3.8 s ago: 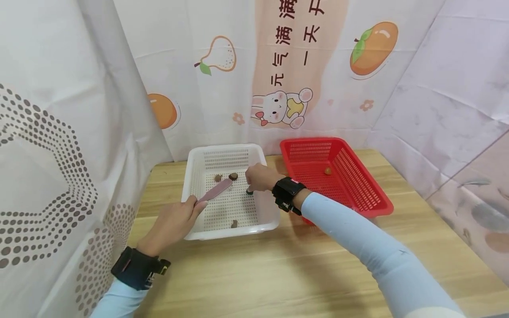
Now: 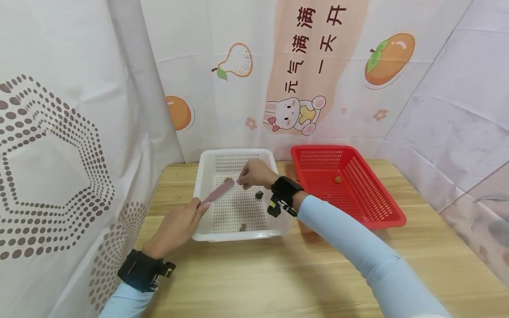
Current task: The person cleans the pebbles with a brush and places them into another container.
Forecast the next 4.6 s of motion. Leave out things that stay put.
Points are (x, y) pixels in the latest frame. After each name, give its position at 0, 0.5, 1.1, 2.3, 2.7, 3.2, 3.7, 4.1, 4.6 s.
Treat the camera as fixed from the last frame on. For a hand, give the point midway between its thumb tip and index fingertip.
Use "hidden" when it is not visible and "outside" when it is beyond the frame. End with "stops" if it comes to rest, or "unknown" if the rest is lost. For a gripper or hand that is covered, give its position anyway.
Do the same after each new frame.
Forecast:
pink brush: (216, 193) (223, 191) (233, 194) (237, 198) (238, 197) (242, 196) (239, 192) (239, 197) (238, 193)
left hand: (207, 211) (213, 208) (222, 210) (228, 215) (228, 213) stops
right hand: (243, 185) (265, 187) (265, 192) (262, 194) (260, 195) (265, 190) (259, 192) (266, 189) (261, 189)

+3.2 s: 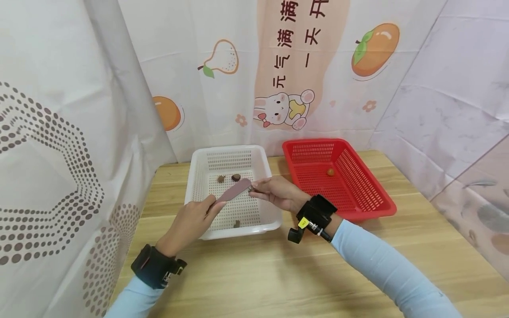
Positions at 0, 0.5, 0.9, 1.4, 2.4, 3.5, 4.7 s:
pink brush: (231, 193) (229, 189) (229, 194) (228, 190) (226, 192) stops
pale whitish pebble: (251, 189) (245, 190) (251, 187) (246, 188) (244, 189) stops
left hand: (222, 209) (220, 206) (220, 211) (221, 208) (217, 209) (210, 212) (212, 211)
right hand: (256, 187) (249, 189) (256, 185) (251, 185) (250, 184) (249, 187) (245, 191)

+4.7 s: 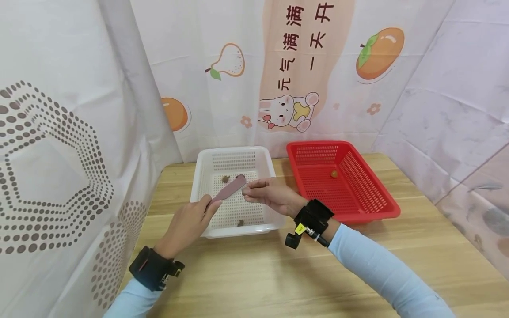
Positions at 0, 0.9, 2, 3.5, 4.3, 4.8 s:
pale whitish pebble: (246, 190) (245, 191) (249, 184) (249, 183) (262, 184) (287, 179)
right hand: (250, 190) (250, 192) (252, 185) (254, 185) (266, 185) (289, 180)

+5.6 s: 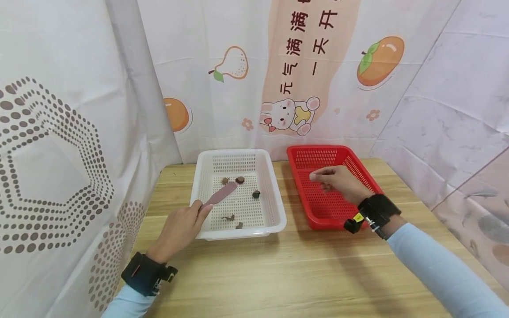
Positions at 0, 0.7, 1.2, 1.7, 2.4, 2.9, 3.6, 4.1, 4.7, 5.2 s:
pale whitish pebble: (313, 177) (330, 171) (333, 170) (330, 170) (329, 173) (327, 175) (323, 179) stops
right hand: (318, 177) (336, 171) (339, 171) (336, 170) (334, 173) (332, 176) (331, 180) (329, 181) (330, 180) (315, 163)

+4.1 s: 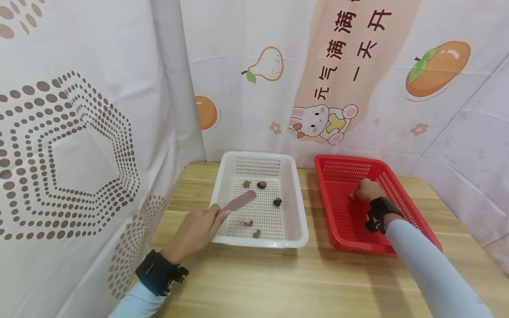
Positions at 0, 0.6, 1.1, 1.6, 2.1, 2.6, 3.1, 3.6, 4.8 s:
pink brush: (237, 203) (235, 203) (235, 202) (235, 203) (236, 204) (236, 203) (237, 203) (236, 204) (249, 196)
dark green pebble: (278, 201) (278, 201) (278, 201) (278, 201) (278, 201) (273, 197) (269, 192) (265, 187) (269, 194)
left hand: (226, 219) (225, 219) (224, 219) (224, 220) (224, 220) (224, 220) (225, 221) (225, 221) (238, 216)
right hand: (359, 197) (360, 195) (346, 175) (284, 193) (276, 196) (280, 195) (278, 195) (271, 195) (276, 193)

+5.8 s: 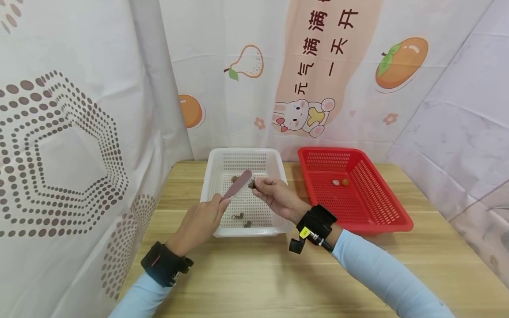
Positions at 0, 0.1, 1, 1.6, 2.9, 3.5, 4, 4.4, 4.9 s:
dark green pebble: (251, 185) (249, 187) (253, 184) (254, 181) (261, 177) (250, 188) (251, 191) (254, 184) (251, 189)

